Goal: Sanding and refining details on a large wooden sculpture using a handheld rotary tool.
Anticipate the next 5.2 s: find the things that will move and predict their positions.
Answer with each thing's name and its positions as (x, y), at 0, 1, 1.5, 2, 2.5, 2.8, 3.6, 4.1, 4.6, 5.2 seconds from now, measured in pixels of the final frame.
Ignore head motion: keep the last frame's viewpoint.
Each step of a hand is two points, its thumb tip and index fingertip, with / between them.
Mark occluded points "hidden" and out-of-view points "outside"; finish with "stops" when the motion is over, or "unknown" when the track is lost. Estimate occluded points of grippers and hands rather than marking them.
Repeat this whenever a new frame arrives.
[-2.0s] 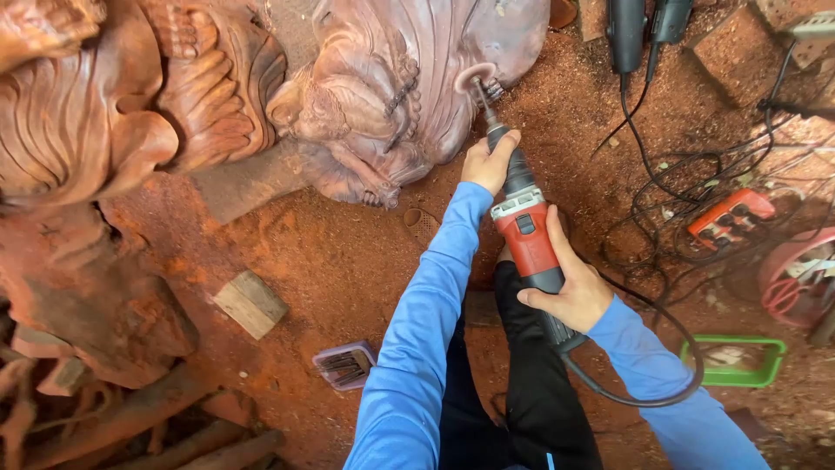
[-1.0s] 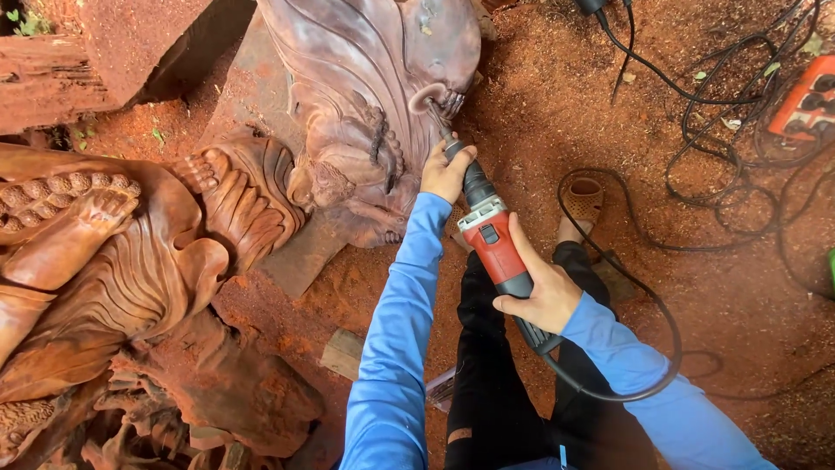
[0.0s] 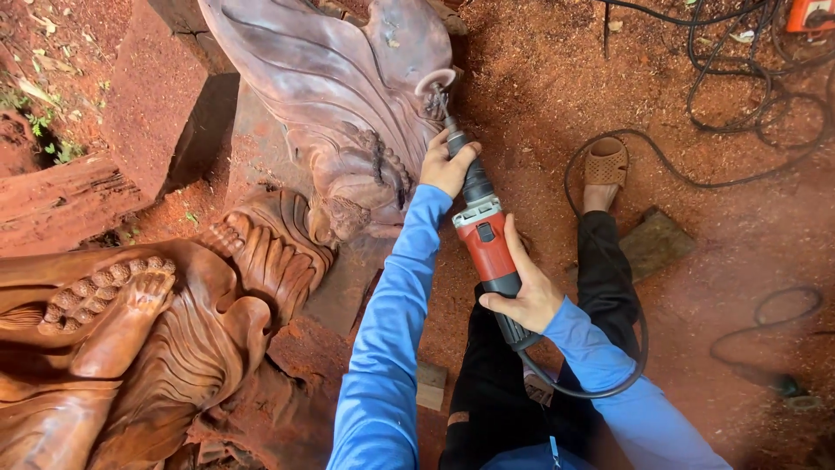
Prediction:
left hand: (480, 145)/(471, 148) (492, 149)/(459, 138) (491, 149)/(463, 147) (478, 147)/(464, 146) (463, 139)/(461, 138) (464, 145)/(462, 140) (484, 144)/(473, 148) (493, 147)/(475, 160) (492, 152)/(478, 157) (482, 154)/(478, 161)
right hand: (482, 296)/(508, 212) (487, 297)/(516, 214) (483, 296)/(517, 214) (478, 298)/(504, 217) (480, 293)/(496, 209) (477, 300)/(491, 211) (477, 297)/(510, 217) (487, 293)/(517, 212) (475, 297)/(511, 219) (475, 296)/(504, 221)

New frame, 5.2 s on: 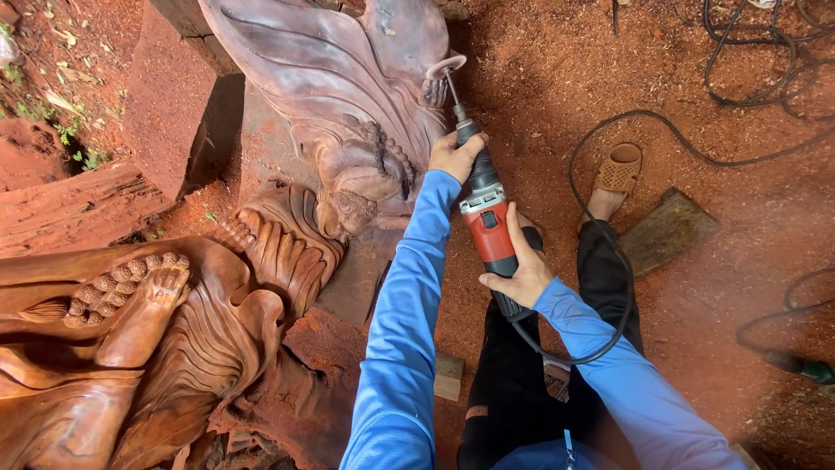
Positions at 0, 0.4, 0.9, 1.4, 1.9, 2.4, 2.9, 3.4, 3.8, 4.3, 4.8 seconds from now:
red and black rotary grinder: (487, 219) (472, 221) (463, 223) (467, 220) (493, 194) (554, 125) (525, 3) outside outside outside outside
left hand: (485, 137)/(482, 145) (478, 142)/(475, 149) (463, 142)/(465, 141) (469, 134)/(472, 136) (475, 110)/(476, 115) (485, 75)/(493, 78) (427, 45)/(464, 36) (411, 39)/(453, 30) (407, 40)/(449, 29) (418, 40)/(456, 56) (426, 38)/(458, 68)
right hand: (481, 281)/(509, 203) (465, 281)/(496, 211) (460, 278)/(481, 208) (467, 277)/(487, 205) (499, 258)/(510, 173) (603, 189)/(549, 97) outside outside outside outside outside

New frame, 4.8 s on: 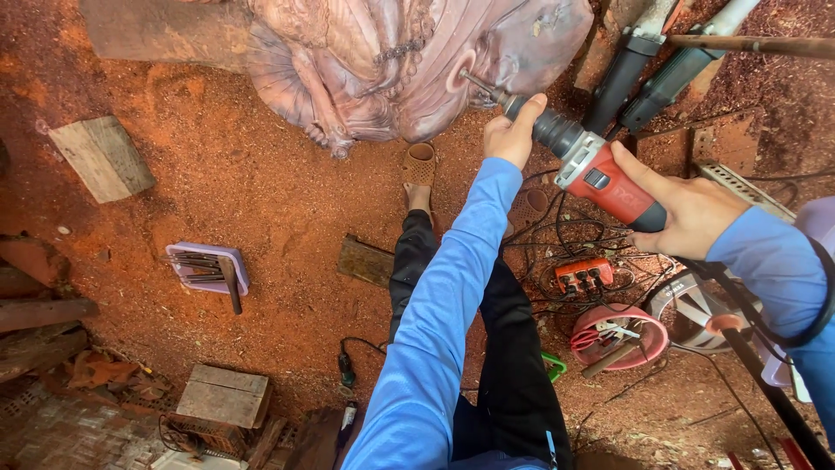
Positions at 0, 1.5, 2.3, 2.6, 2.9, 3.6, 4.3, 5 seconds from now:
red and black rotary grinder: (598, 172) (565, 177) (572, 176) (565, 174) (565, 177) (513, 217) (453, 173) (475, 150)
left hand: (542, 100)/(516, 135) (532, 93)/(526, 118) (538, 91)/(533, 118) (531, 90)/(525, 116) (532, 97)/(524, 121) (481, 141)/(464, 153) (461, 78)/(445, 95) (457, 63)/(443, 83)
right hand: (635, 241)/(613, 142) (581, 240)/(588, 148) (585, 238)/(588, 153) (582, 236)/(582, 150) (583, 241)/(582, 154) (533, 276)/(530, 199) (432, 245)/(479, 156) (479, 225)/(496, 126)

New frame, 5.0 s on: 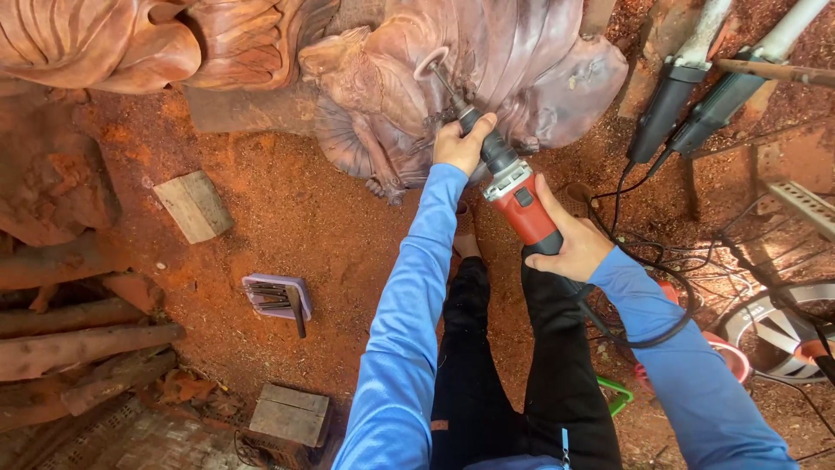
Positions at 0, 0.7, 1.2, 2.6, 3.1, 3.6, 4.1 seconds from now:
red and black rotary grinder: (519, 197) (504, 227) (497, 238) (490, 247) (480, 244) (478, 236) (512, 183)
left hand: (498, 120)/(486, 136) (483, 148)/(472, 146) (495, 159)/(478, 162) (491, 168)/(478, 166) (474, 165)/(465, 148) (472, 157)/(466, 147) (453, 116)/(490, 129)
right hand: (527, 267)/(538, 177) (506, 297)/(515, 209) (483, 307)/(513, 223) (478, 313)/(509, 232) (475, 308)/(495, 228) (469, 304)/(486, 220) (540, 260)/(509, 155)

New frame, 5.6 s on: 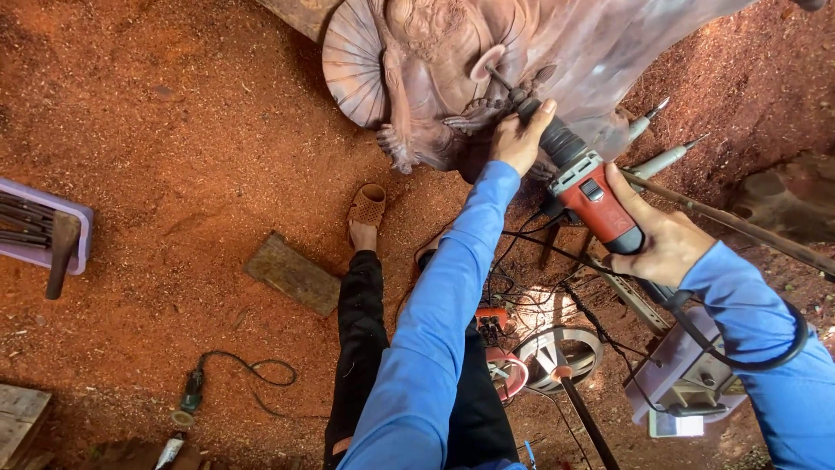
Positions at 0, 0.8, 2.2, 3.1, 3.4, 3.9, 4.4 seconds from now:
red and black rotary grinder: (590, 191) (588, 191) (593, 186) (661, 139) (663, 130) (652, 121) (643, 119)
left hand: (551, 104)/(548, 133) (551, 106)/(548, 134) (589, 94)/(558, 114) (624, 61)/(595, 81) (624, 51)/(595, 76) (612, 48)/(581, 64) (601, 43)/(580, 60)
right hand: (612, 265)/(611, 162) (611, 264)/(608, 165) (593, 260)/(622, 165) (689, 211)/(675, 110) (697, 201)/(679, 100) (696, 183)/(670, 93) (681, 185)/(659, 90)

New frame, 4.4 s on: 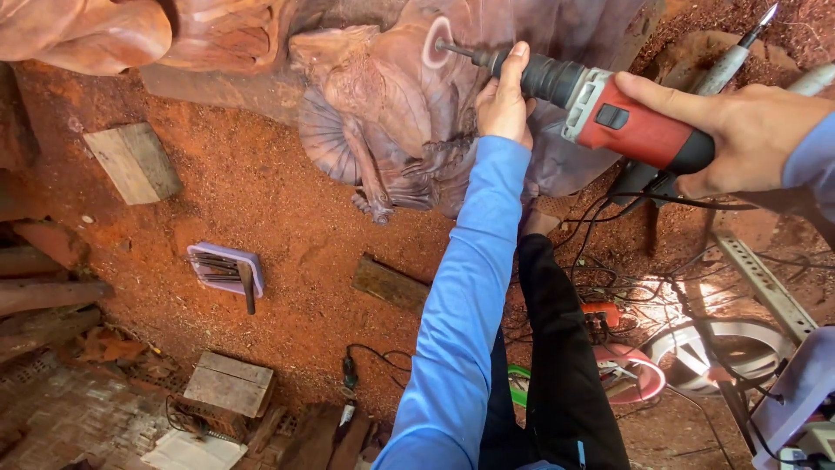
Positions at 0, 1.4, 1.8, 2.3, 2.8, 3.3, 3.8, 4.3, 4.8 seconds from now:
red and black rotary grinder: (611, 114) (621, 93) (607, 139) (590, 168) (571, 174) (573, 173) (572, 169) (572, 178) (560, 161)
left hand: (522, 48)/(526, 61) (529, 34)/(531, 46) (526, 71)/(527, 85) (514, 101)/(518, 95) (496, 113)/(510, 98) (495, 107)/(510, 92) (500, 97)/(506, 92) (510, 97)/(515, 101) (507, 73)/(510, 87)
right hand: (682, 188)/(622, 73) (703, 160)/(635, 54) (666, 211)/(616, 106) (641, 242)/(596, 139) (628, 247)/(576, 150) (619, 253)/(575, 149) (619, 251)/(578, 141) (621, 257)/(583, 146) (594, 244)/(577, 127)

